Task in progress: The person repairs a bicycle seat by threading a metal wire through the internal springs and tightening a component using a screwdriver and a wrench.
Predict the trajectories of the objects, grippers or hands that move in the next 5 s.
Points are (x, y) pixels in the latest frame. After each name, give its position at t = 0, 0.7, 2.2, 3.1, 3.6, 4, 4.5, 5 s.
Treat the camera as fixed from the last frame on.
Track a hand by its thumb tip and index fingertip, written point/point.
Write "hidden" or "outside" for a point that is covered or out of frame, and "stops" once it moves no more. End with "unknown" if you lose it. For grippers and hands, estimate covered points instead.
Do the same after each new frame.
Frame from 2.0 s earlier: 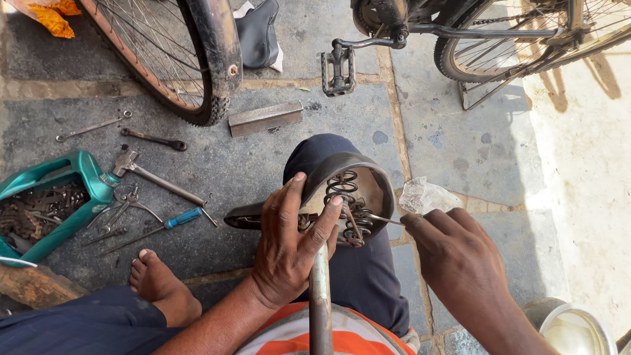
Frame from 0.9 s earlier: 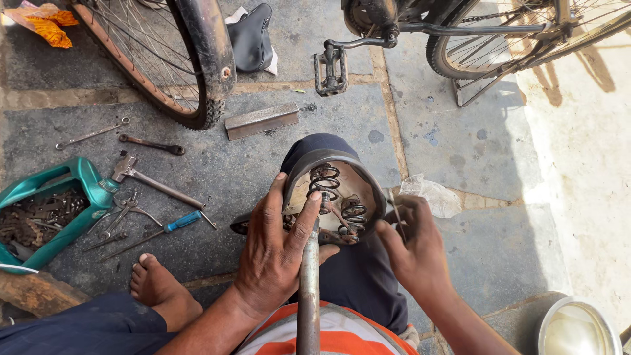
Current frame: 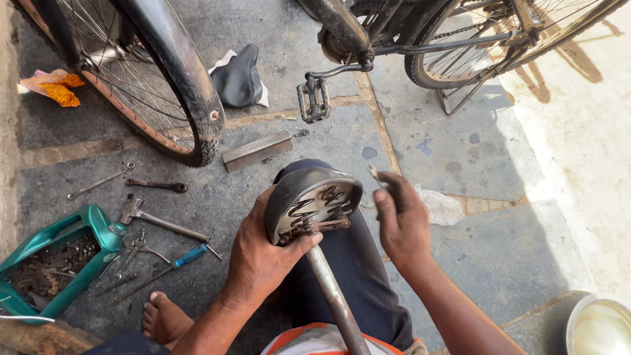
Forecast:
small silver open-end wrench: (380, 179) (354, 212) hidden (384, 189) (378, 201) (373, 202) (389, 205) (371, 198)
left hand: (321, 237)/(285, 183) (320, 234)/(280, 187) (321, 226)/(285, 183) (321, 225)/(293, 186) (320, 224)/(290, 185) (320, 224)/(290, 185) (320, 225)/(291, 184) (325, 225)/(288, 181)
right hand: (372, 189)/(377, 177) (342, 210)/(348, 191) (381, 211)/(359, 191) (403, 198)/(400, 194) (383, 214)/(359, 192) (386, 206)/(382, 200) (388, 210)/(359, 194) (381, 203)/(378, 195)

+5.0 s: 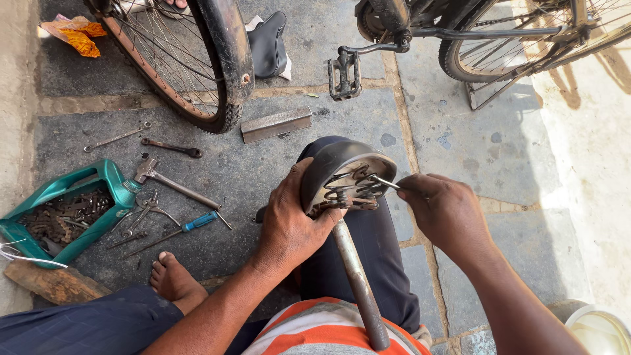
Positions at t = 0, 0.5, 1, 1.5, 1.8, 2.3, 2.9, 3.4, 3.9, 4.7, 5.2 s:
small silver open-end wrench: (392, 184) (404, 178) (403, 180) (403, 181) (412, 196) (396, 180) (411, 191) (398, 177) (412, 186) (390, 180) (391, 179)
right hand: (402, 190)/(400, 182) (420, 190)/(417, 184) (408, 195)/(391, 177) (423, 191)/(419, 182) (414, 204)/(389, 179) (414, 185)/(410, 178) (410, 199)/(388, 175) (414, 183)/(414, 177) (416, 201)/(393, 175) (406, 189)/(405, 181) (418, 193)/(402, 175)

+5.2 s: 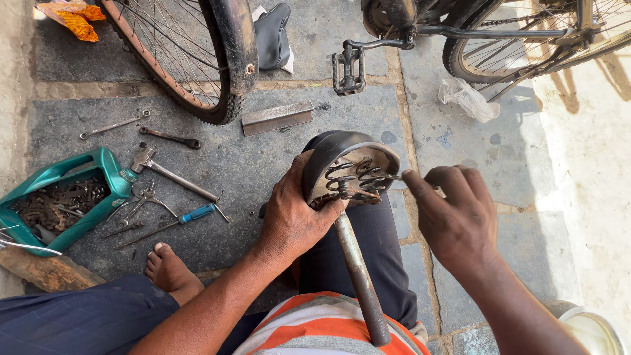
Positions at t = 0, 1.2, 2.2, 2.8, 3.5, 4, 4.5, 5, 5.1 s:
black sprung bicycle seat with metal post: (348, 177) (346, 177) (346, 176) (340, 177) (311, 180) (312, 168) (354, 199) (331, 192) (310, 208)
small silver open-end wrench: (396, 177) (399, 179) (395, 179) (388, 179) (487, 189) (553, 146) (380, 136) hidden hidden
thin dark metal tire lever: hidden hidden hidden hidden hidden (531, 118) (347, 141) (334, 145) (287, 154)
left hand: (346, 201)/(317, 151) (345, 201)/(319, 153) (342, 199)/(319, 153) (337, 199)/(315, 153) (316, 199)/(301, 170) (323, 191)/(306, 148) (323, 163)/(316, 138) (317, 160)/(318, 156) (266, 168)/(273, 166)
right hand: (423, 192)/(408, 174) (425, 190)/(412, 175) (418, 195)/(404, 174) (402, 187)/(401, 179) (469, 191)/(469, 178) (535, 112)/(515, 115) (360, 139)/(363, 135) (289, 195)/(271, 175) (265, 219)/(248, 199)

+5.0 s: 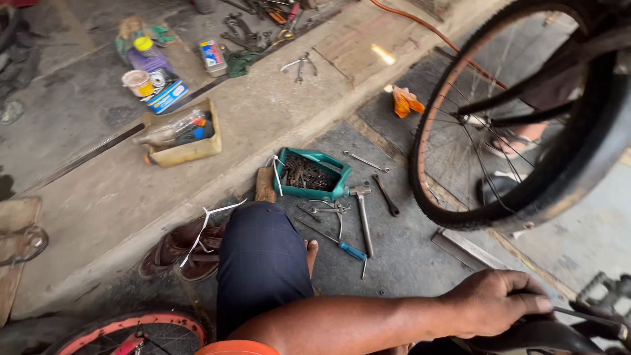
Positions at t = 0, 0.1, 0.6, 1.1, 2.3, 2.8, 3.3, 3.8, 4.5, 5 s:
black sprung bicycle seat with metal post: (527, 340) (496, 330) hidden hidden (501, 342) (504, 344) (505, 346) (508, 350) stops
thin dark metal tire lever: (577, 315) (538, 281) (312, 185) (214, 143) hidden hidden hidden hidden hidden hidden
left hand: (550, 308)/(544, 308) (512, 272)/(509, 277) (214, 160)/(216, 167) (212, 147)/(215, 149) outside/(488, 319) outside/(491, 321) (487, 354)/(487, 321) outside/(494, 320) outside/(494, 318) outside/(494, 324)
right hand: (487, 305)/(483, 280) (453, 297)/(449, 275) (420, 272)/(415, 255) (431, 250)/(432, 239) outside outside outside outside outside outside

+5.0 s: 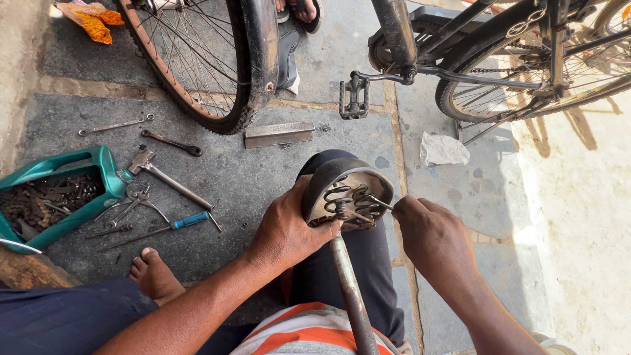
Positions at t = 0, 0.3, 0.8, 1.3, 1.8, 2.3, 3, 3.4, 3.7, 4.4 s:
small silver open-end wrench: (385, 205) (392, 203) (387, 205) (389, 204) (391, 207) (409, 209) (405, 210) (390, 202) (390, 206) (406, 213)
right hand: (397, 215)/(400, 211) (409, 213)/(406, 202) (397, 215)/(399, 210) (412, 221)/(391, 197) (401, 215)/(401, 209) (408, 221)/(392, 198) (405, 227)/(388, 199) (403, 212)/(403, 205) (403, 217)/(404, 210) (407, 230)/(389, 200)

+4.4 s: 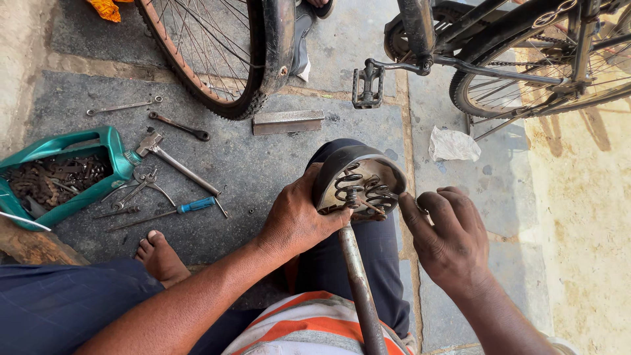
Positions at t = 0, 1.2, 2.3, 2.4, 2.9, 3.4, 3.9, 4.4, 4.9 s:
small silver open-end wrench: (419, 207) (404, 195) (405, 202) (405, 205) (405, 205) (398, 202) (401, 209) (415, 205) (395, 197)
right hand: (419, 225)/(402, 193) (429, 207)/(420, 194) (416, 213)/(421, 212) (416, 218)/(422, 217) (420, 221)/(420, 213) (406, 211)/(411, 209) (411, 226)/(412, 217) (430, 216)/(429, 206) (409, 212)/(406, 197)

